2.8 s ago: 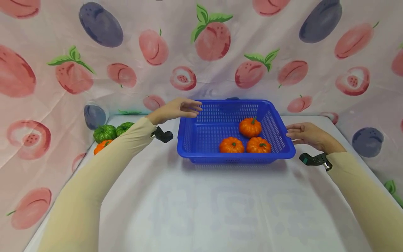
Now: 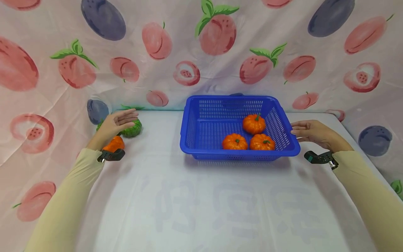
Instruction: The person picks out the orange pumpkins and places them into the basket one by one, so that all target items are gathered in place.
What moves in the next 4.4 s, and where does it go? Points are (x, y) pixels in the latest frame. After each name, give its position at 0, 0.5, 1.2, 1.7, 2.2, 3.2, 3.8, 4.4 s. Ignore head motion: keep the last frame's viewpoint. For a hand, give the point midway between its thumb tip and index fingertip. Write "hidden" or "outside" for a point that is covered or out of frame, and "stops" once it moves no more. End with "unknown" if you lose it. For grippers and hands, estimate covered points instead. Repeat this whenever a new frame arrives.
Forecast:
left hand: (138, 116) (130, 121) (122, 125) (117, 130) (114, 133) (108, 139) (109, 142) (112, 142)

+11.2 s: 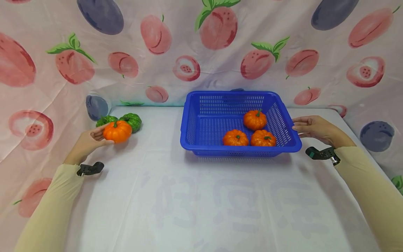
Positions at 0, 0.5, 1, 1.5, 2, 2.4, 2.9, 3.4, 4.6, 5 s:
small orange pumpkin: (118, 132) (121, 129) (125, 126) (128, 122) (132, 117) (136, 113) (145, 109) (153, 106) (173, 94) (180, 92)
left hand: (114, 133) (118, 130) (121, 127) (125, 122) (129, 117) (133, 114) (142, 109) (150, 105) (170, 93) (177, 91)

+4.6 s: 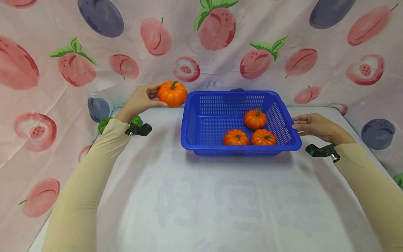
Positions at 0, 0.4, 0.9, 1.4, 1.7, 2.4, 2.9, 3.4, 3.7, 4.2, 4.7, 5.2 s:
small orange pumpkin: (173, 94) (179, 92) (191, 90) (199, 88) (204, 89) (214, 93) (220, 96) (226, 99) (227, 101) (229, 105) (231, 107) (232, 108)
left hand: (170, 94) (177, 92) (188, 89) (196, 87) (201, 87) (212, 92) (218, 94) (224, 97) (226, 99) (228, 102) (230, 104) (231, 105)

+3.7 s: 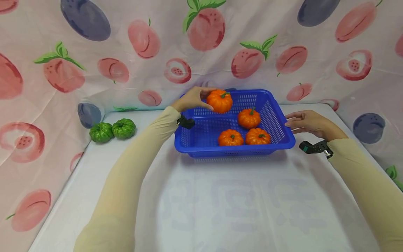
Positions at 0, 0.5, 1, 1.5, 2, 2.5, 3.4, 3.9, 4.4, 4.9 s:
small orange pumpkin: (220, 102) (222, 105) (224, 107) (225, 108) (227, 111) (227, 112) (224, 118) (223, 119) (222, 120) (221, 121)
left hand: (218, 100) (221, 103) (223, 104) (224, 105) (226, 108) (226, 109) (224, 116) (223, 116) (219, 118) (218, 118)

